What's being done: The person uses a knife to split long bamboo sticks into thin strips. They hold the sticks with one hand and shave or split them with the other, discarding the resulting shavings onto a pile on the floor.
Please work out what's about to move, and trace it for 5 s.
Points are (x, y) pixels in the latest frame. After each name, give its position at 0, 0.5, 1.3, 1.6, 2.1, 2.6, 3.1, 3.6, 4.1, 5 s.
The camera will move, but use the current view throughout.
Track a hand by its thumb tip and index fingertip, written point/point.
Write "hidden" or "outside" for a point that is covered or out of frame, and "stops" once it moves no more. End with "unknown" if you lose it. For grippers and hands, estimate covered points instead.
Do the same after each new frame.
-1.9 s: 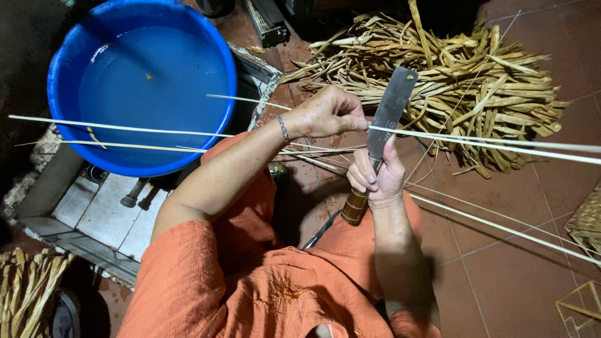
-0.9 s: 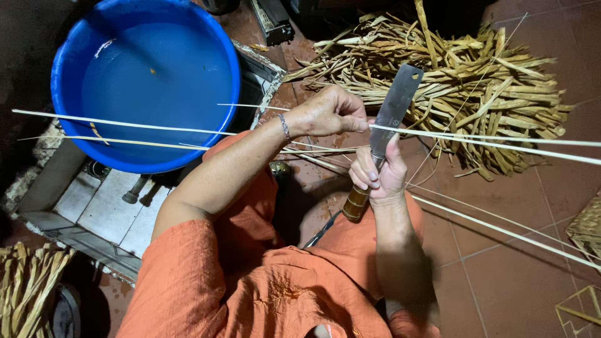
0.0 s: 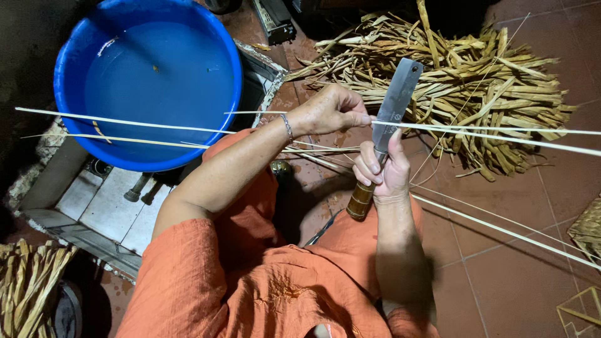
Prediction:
wooden-handled knife: (384, 136) (394, 138) (388, 136) (395, 136) (387, 137) (401, 136) (388, 137) (402, 133) (410, 144) (407, 144)
long thin bamboo strip: (404, 125) (408, 132) (409, 127) (409, 129) (414, 132) (412, 125) (411, 133) (413, 112) (414, 61) (431, 63)
left hand: (369, 122)/(362, 124) (366, 125)/(361, 126) (373, 124)/(367, 126) (368, 121)/(359, 119) (373, 127)/(364, 127) (367, 121)/(363, 121) (371, 127)/(367, 129) (367, 110)/(365, 108) (352, 73)/(353, 70) (364, 80)/(364, 80)
right hand: (403, 132)/(371, 121) (412, 136)/(373, 121) (405, 131)/(377, 133) (415, 135)/(372, 121) (403, 136)/(375, 131) (420, 131)/(373, 119) (404, 134)/(377, 123) (421, 127)/(385, 110) (432, 137)/(406, 136) (430, 139)/(401, 119)

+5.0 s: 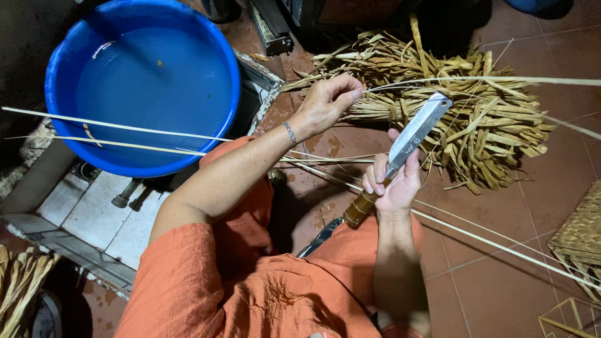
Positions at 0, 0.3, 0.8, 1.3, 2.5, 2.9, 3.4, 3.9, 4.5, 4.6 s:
wooden-handled knife: (399, 156) (405, 155) (409, 154) (384, 153) (378, 151) (371, 155) (368, 150) stops
long thin bamboo strip: (423, 80) (425, 80) (419, 125) (410, 140) (401, 142) (405, 147) (406, 141) (405, 134) stops
thin bamboo shaving strip: (554, 120) (519, 129) hidden hidden hidden hidden hidden hidden hidden hidden
left hand: (358, 92)/(358, 93) (357, 98)/(357, 100) (361, 122)/(362, 124) (362, 132)/(358, 130) (356, 131)/(349, 129) (359, 137)/(346, 136) (358, 132)/(344, 131) (355, 133)/(342, 132) (361, 131)/(349, 131) (350, 130)/(338, 130)
right hand: (420, 151)/(393, 132) (429, 151)/(405, 128) (431, 148)/(403, 126) (404, 146)/(374, 131) (396, 146)/(367, 131) (388, 144)/(359, 137) (387, 141)/(362, 141) (393, 142)/(360, 135) (387, 138)/(361, 144) (392, 139)/(364, 132)

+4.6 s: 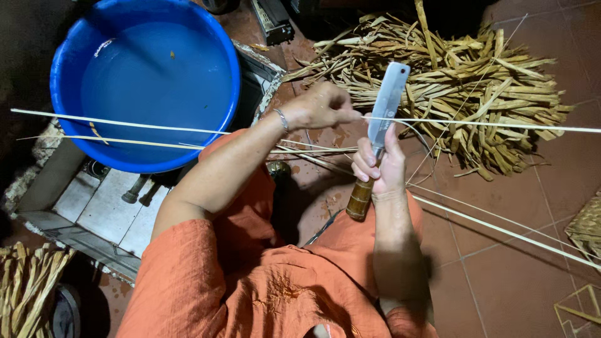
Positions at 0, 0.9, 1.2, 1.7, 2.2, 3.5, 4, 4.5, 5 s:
wooden-handled knife: (377, 137) (382, 141) (380, 140) (356, 169) (360, 176) (338, 192) (352, 197) (424, 164) (389, 145)
long thin bamboo strip: (413, 120) (417, 125) (418, 122) (426, 97) (434, 114) (373, 89) (315, 104) (347, 121) (357, 124)
thin bamboo shaving strip: hidden hidden hidden (462, 80) (464, 93) (391, 82) (369, 100) (374, 106) (374, 106)
left hand: (355, 120)/(343, 120) (354, 117)/(349, 119) (357, 115)/(351, 118) (376, 127)/(374, 120) (388, 132)/(376, 132) (328, 90)/(333, 93) (309, 108)/(315, 106) (282, 93)/(281, 90) (364, 130)/(364, 115)
right hand: (398, 127)/(369, 121) (399, 130)/(366, 123) (398, 126)/(367, 119) (354, 131)/(347, 143) (364, 144)/(354, 156) (339, 189)/(335, 180) (350, 178)/(347, 167) (446, 163)/(421, 141) (411, 138)/(375, 125)

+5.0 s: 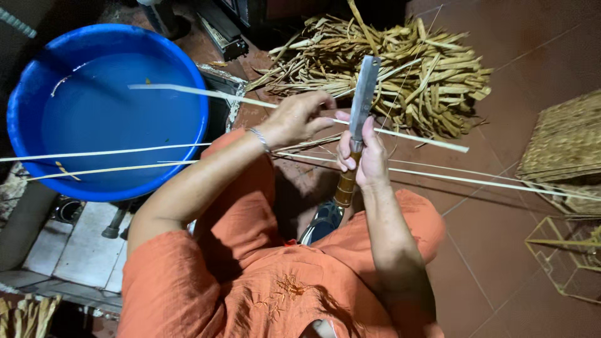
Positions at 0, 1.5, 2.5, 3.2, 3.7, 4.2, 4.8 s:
wooden-handled knife: (357, 130) (428, 167) (419, 170) (416, 169) (413, 168) (409, 170) (404, 173)
long thin bamboo strip: (324, 117) (295, 99) (295, 112) (296, 117) (293, 120) (294, 111) (287, 104)
left hand: (332, 121)/(328, 108) (399, 142)/(396, 140) (397, 153)/(394, 148) (394, 152)/(390, 151) (393, 152)/(387, 152) (392, 153)/(384, 151) (390, 157)/(379, 152)
right hand: (374, 119)/(340, 115) (446, 170)/(423, 143) (440, 174)/(406, 151) (439, 170)/(398, 156) (432, 172)/(400, 152) (430, 169)/(396, 165) (427, 170)/(393, 174)

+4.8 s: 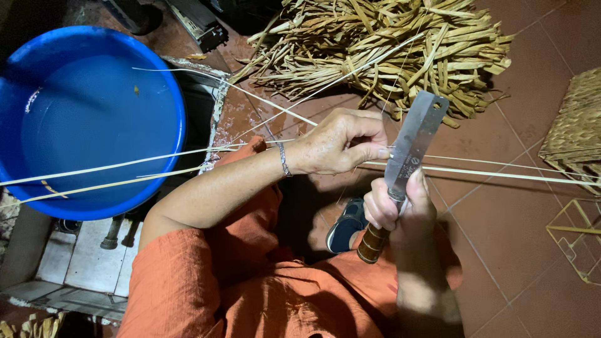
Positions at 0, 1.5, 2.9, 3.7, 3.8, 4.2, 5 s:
wooden-handled knife: (402, 173) (398, 174) (405, 164) (396, 166) (400, 164) (422, 161) (482, 253)
long thin bamboo strip: (269, 103) (262, 114) (257, 131) (274, 130) (274, 133) (284, 139) (272, 175)
left hand: (386, 156)/(375, 150) (380, 160)/(371, 155) (387, 169)/(361, 157) (366, 156)/(362, 163) (362, 155)/(360, 165) (363, 147)/(359, 157) (349, 267)/(360, 264)
right hand: (427, 169)/(390, 174) (420, 170)/(390, 209) (430, 163)/(387, 165) (420, 162)/(388, 163) (425, 159)/(390, 163) (450, 159)/(416, 160) (451, 271)/(426, 302)

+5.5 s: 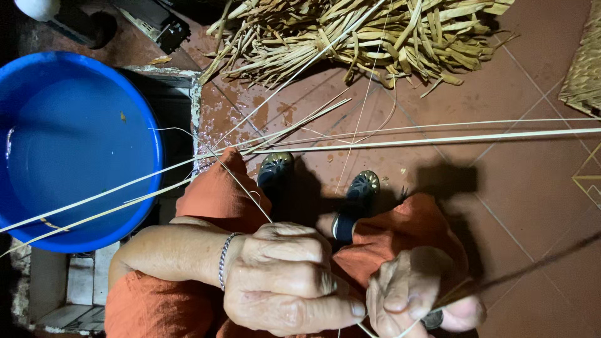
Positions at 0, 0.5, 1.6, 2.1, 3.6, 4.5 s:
wooden-handled knife: (502, 280) (502, 285) (467, 78) (505, 56) (447, 63) (406, 77)
long thin bamboo strip: (254, 200) (259, 193) (346, 153) (353, 140) (363, 90) (360, 65)
left hand: (330, 304)/(355, 304) (356, 302)/(360, 289) (355, 175)/(356, 168) (352, 151)/(354, 143) (355, 98)/(346, 95) (356, 68)/(351, 67)
right hand: (460, 266)/(432, 311) (477, 250)/(438, 291) (502, 69)/(443, 79) (535, 70)/(489, 47) (468, 45)/(428, 44) (430, 74)/(384, 62)

